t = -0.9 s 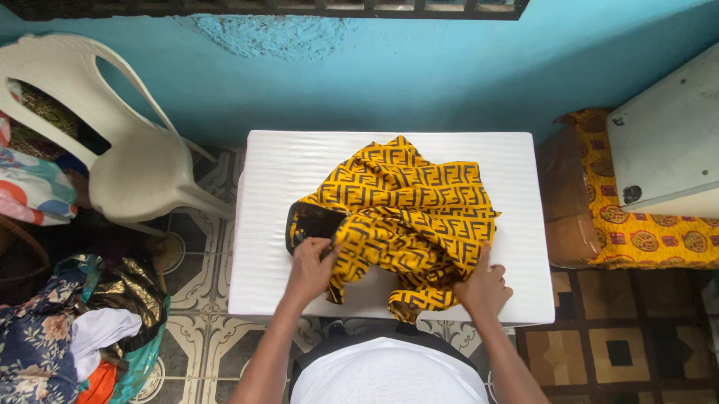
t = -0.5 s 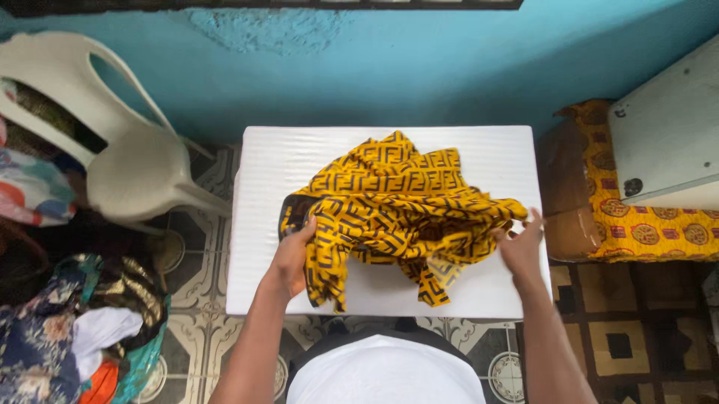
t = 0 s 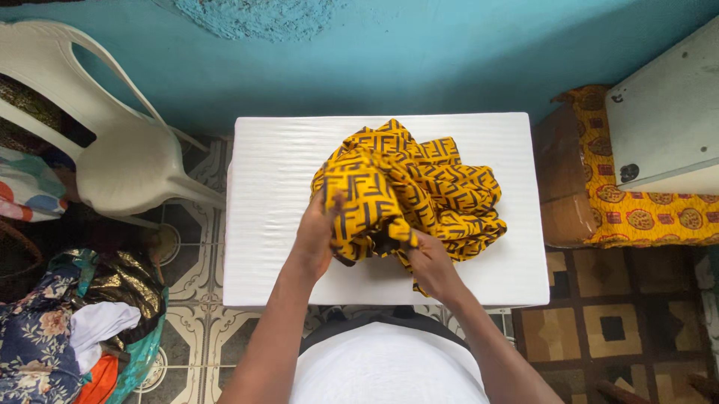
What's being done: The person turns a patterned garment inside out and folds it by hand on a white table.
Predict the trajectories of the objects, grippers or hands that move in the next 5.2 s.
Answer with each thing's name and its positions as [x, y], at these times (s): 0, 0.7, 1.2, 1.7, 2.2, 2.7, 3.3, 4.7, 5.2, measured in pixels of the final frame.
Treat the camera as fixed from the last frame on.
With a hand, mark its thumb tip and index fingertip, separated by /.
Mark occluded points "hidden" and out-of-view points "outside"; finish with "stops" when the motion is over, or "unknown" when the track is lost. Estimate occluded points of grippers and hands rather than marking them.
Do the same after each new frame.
yellow and black patterned garment: [404, 202] [405, 203] [414, 204] [407, 201] [410, 194] [428, 202] [408, 202] [421, 29] [363, 185]
left hand: [341, 195]/[354, 190] [347, 204]/[370, 189] [342, 223]/[323, 216] [299, 210]/[299, 211] [404, 230]/[400, 215] [439, 261]/[436, 253] [323, 204]/[331, 207] outside [292, 288]/[292, 285]
right hand: [405, 248]/[386, 243] [401, 253]/[402, 239] [503, 221]/[490, 215] [536, 218]/[530, 213] [391, 247]/[386, 240] [435, 225]/[417, 222] [452, 206]/[428, 208] unknown

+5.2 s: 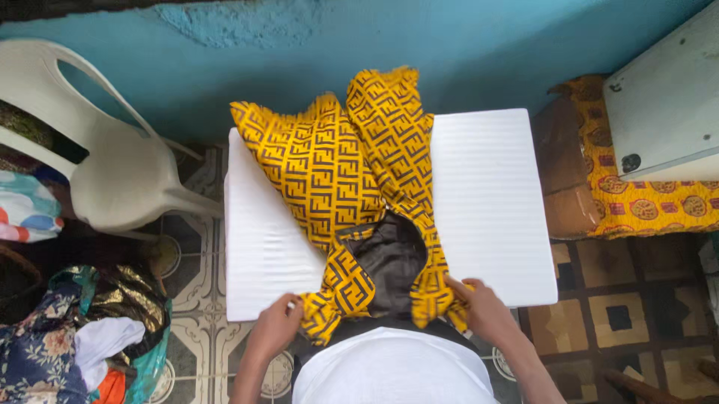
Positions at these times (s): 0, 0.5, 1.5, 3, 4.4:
yellow and black patterned garment: [362, 191] [361, 183] [365, 162] [369, 162] [363, 184]
left hand: [296, 301]/[296, 297] [386, 256]/[366, 239] [376, 176]/[383, 158] [385, 174]/[380, 154] [359, 241]/[352, 247]
right hand: [470, 314]/[448, 277] [407, 239]/[420, 213] [390, 189]/[384, 175] [404, 234]/[398, 229] [416, 224]/[424, 227]

